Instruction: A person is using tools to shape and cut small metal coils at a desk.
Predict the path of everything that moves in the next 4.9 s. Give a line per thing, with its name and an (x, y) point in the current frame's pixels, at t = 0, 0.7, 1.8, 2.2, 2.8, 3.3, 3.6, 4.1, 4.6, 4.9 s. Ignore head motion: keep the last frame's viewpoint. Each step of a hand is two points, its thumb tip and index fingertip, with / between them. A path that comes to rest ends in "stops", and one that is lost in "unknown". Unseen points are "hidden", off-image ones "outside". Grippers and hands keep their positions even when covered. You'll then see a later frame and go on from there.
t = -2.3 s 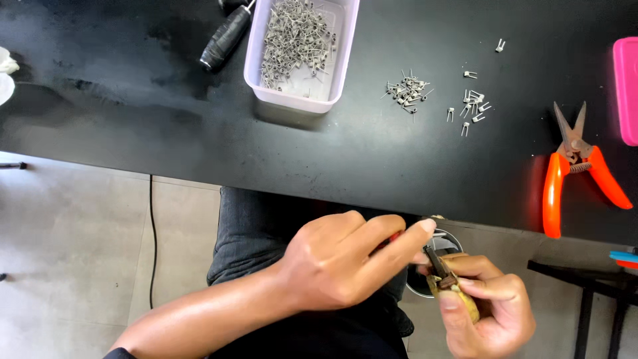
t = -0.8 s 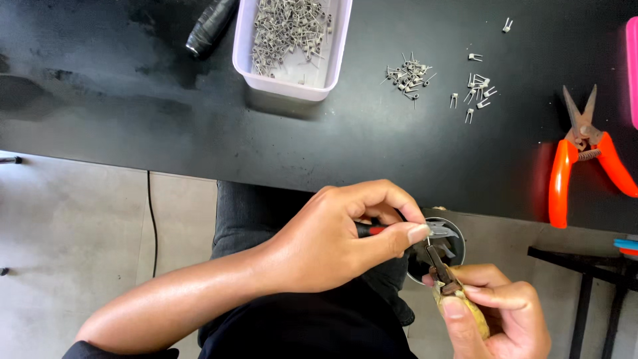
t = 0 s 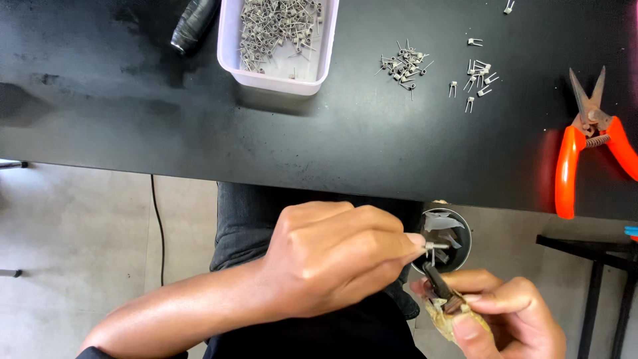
yellow-handled pliers: (452, 307) (442, 310) (424, 298) (419, 303) (440, 305) (442, 298) (446, 306) (442, 298) (430, 301) (446, 294)
red and black screwdriver: (427, 245) (405, 310) (402, 305) (396, 302) (399, 295) (338, 295) (343, 261) (354, 246) (356, 243) (357, 249)
small metal coil: (430, 246) (400, 309) (399, 299) (394, 297) (389, 320) (385, 338) (404, 284) (416, 252) (414, 253) (424, 252)
left hand: (408, 247)/(414, 240) (392, 296)/(390, 287) (387, 286)/(383, 284) (380, 278)/(386, 285) (384, 282)/(392, 285) (398, 321)/(383, 325) (402, 272)/(398, 280) (403, 248)/(400, 257) (410, 242)/(406, 249) (416, 246)/(406, 251)
right hand: (462, 319)/(473, 312) (467, 321)/(444, 309) (419, 307)/(410, 264) (432, 303)/(416, 273) (463, 304)/(429, 278) (452, 312)/(457, 298) (456, 329)/(458, 311) (456, 320)/(457, 300) (446, 321)/(455, 305) (454, 308)/(469, 303)

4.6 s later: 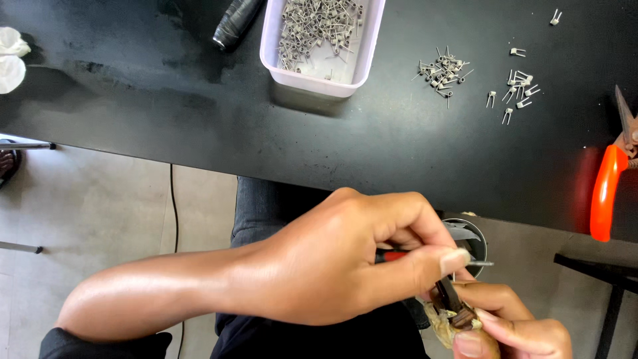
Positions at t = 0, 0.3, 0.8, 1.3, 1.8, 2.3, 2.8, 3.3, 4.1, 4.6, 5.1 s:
yellow-handled pliers: (459, 318) (477, 313) (463, 328) outside hidden hidden hidden outside (433, 299) (410, 277) (410, 277)
red and black screwdriver: (394, 255) (397, 262) (390, 271) (382, 310) (402, 298) (401, 304) (410, 314) (405, 296) (392, 298) (402, 257) (451, 214)
orange-handled snips: (626, 153) (626, 153) (626, 153) (626, 153) (626, 153) (626, 153) (626, 153) (626, 153) (626, 153) outside (496, 258)
small metal coil: (457, 271) (471, 272) (454, 305) (441, 332) (430, 353) (439, 350) hidden hidden (452, 337) (469, 259) (516, 200)
left hand: (455, 260)/(446, 265) (464, 266)/(449, 268) (454, 281)/(442, 284) outside/(432, 351) outside/(409, 333) outside/(445, 342) outside/(452, 355) (431, 353)/(458, 336) (435, 341)/(459, 320) (470, 255)/(470, 257) (493, 185)/(515, 202)
right hand: (474, 341)/(486, 326) (485, 329)/(501, 325) (487, 340)/(491, 323) outside/(520, 298) outside/(438, 357) (435, 347)/(445, 344) outside (444, 345)/(468, 332) (535, 248)/(528, 248) outside (507, 303)/(526, 233)

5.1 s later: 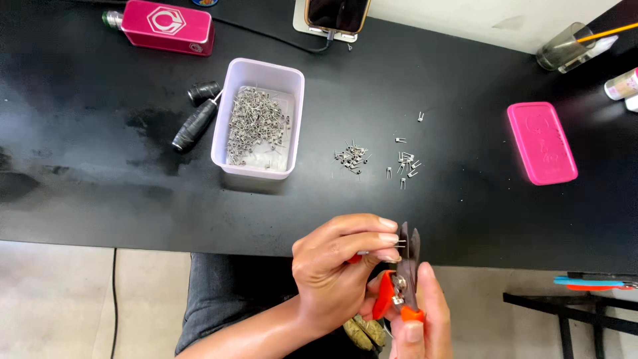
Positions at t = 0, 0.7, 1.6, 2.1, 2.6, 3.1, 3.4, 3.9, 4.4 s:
red and black screwdriver: (355, 259) (356, 253) (385, 174) (281, 242) (288, 243) (292, 243) (294, 245) (296, 248) (309, 254)
orange-handled snips: (404, 292) (400, 290) (490, 200) stops
small metal coil: (399, 243) (401, 243) (384, 170) (377, 139) stops
small metal coil: hidden hidden hidden hidden hidden (349, 183) (356, 205) stops
small metal coil: hidden hidden hidden hidden hidden (350, 187) (353, 222) stops
left hand: (381, 235)/(390, 245) (377, 230)/(391, 245) (399, 174)/(403, 151) (309, 229)/(323, 213) (314, 229)/(324, 217) (315, 230)/(325, 218) (314, 230)/(325, 220) (316, 234)/(330, 222) (322, 241)/(341, 230)
right hand: (413, 327)/(423, 269) (410, 326)/(420, 268) (474, 208)/(502, 174) (389, 173)/(386, 162) (364, 175)/(353, 159) (371, 185)/(352, 174) (396, 217)/(376, 207) (356, 217)/(353, 211) (356, 221)/(358, 212)

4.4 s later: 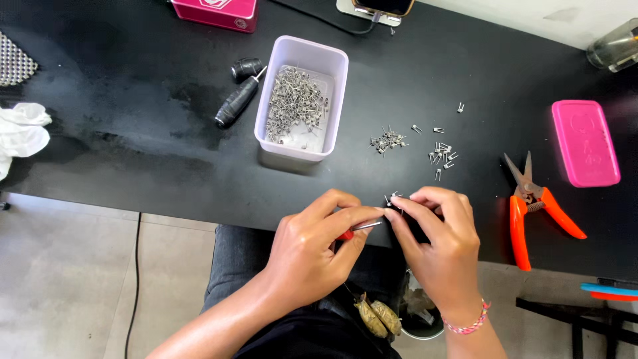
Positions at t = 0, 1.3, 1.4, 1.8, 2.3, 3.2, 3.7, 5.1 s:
yellow-handled pliers: (375, 315) (375, 315) (375, 315) (375, 315) (377, 314) (418, 296) (412, 298) (401, 292)
red and black screwdriver: (345, 235) (374, 298) (375, 300) (353, 279) (357, 263) (355, 261) (364, 248) (387, 244)
small metal coil: (396, 196) (425, 303) (424, 304) (401, 278) (403, 260) (395, 252) hidden (384, 249)
left hand: (358, 225)/(379, 215) (393, 303)/(395, 298) (395, 306)/(397, 299) (395, 278)/(394, 267) (393, 260)/(398, 256) (387, 252)/(389, 257) (370, 255)/(394, 239) (372, 245)/(387, 249)
right hand: (391, 208)/(394, 199) (432, 305)/(421, 299) (431, 307)/(419, 300) (418, 309)/(408, 278) (369, 321)/(372, 291) (426, 308)/(437, 312) (409, 311)/(427, 309) (411, 306)/(426, 309)

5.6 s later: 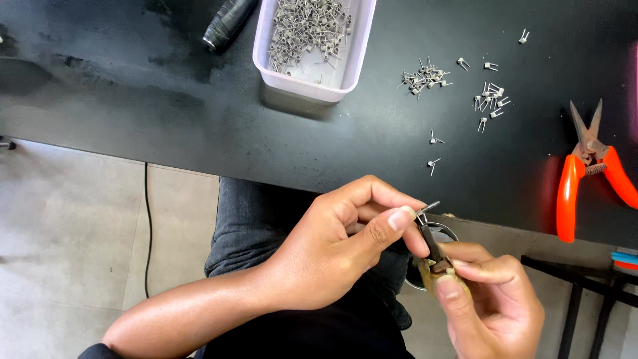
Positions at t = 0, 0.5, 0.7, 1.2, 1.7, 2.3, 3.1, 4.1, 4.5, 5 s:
yellow-handled pliers: (443, 269) (445, 278) (442, 281) (447, 289) (448, 284) (453, 292) (449, 292) (448, 281) (450, 284) (452, 284)
red and black screwdriver: (426, 208) (427, 209) (426, 205) (388, 215) (420, 210) (389, 239) (384, 238) (389, 239) (389, 231) (372, 234)
small metal coil: (421, 214) (423, 210) (420, 208) (425, 218) (414, 213) (417, 224) (421, 237) (417, 224) (425, 229) (419, 230)
left hand: (405, 215)/(419, 216) (407, 222)/(417, 203) (410, 207)/(418, 196) (417, 215)/(424, 200) (396, 211)/(412, 207) (425, 251)/(423, 230) (411, 256)/(419, 223) (399, 214)/(421, 233) (420, 242)/(422, 219) (412, 228)/(415, 208)
right hand: (443, 281)/(459, 278) (437, 281)/(461, 282) (436, 281)/(456, 286) (441, 292)/(463, 294) (439, 290)/(457, 288) (448, 299)/(468, 292) (442, 292)/(459, 287) (437, 283)/(456, 277) (440, 288)/(459, 282) (440, 292)/(461, 289)

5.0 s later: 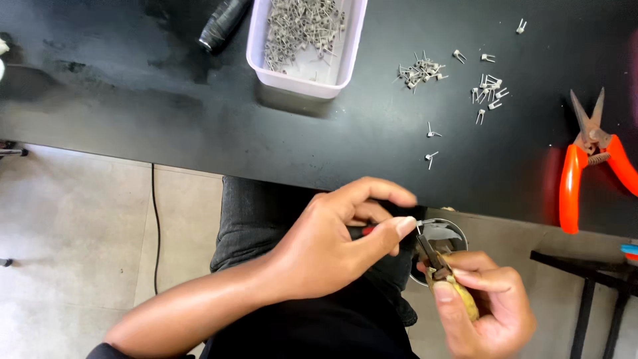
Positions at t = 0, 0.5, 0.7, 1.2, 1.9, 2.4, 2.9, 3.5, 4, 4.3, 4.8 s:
yellow-handled pliers: (446, 277) (448, 285) (451, 292) (467, 299) (418, 301) (442, 306) (453, 288) (457, 309) (456, 301) stops
red and black screwdriver: (369, 230) (370, 229) (428, 229) (385, 278) (424, 311) (413, 301) (433, 308) (368, 253) (371, 243) (374, 239) (379, 244)
small metal coil: (417, 225) (422, 229) (424, 233) (435, 285) (419, 295) (406, 303) (410, 311) (424, 276) (426, 256) hidden hidden
left hand: (408, 223)/(412, 204) (413, 225)/(412, 227) (403, 235)/(414, 232) (424, 297)/(426, 276) (412, 294)/(404, 287) (402, 284)/(407, 288) (413, 294)/(416, 269) (432, 264)/(422, 269) (426, 241)/(416, 256) (428, 236)/(421, 247) (438, 237)/(431, 246)
right hand: (440, 287)/(461, 284) (446, 292)/(462, 289) (451, 299)/(466, 296) (480, 303)/(486, 296) (422, 307)/(408, 269) (463, 321)/(443, 304) (465, 300)/(465, 285) (472, 339)/(476, 315) (469, 321)/(483, 306) (458, 317)/(470, 304) (459, 313)/(474, 306)

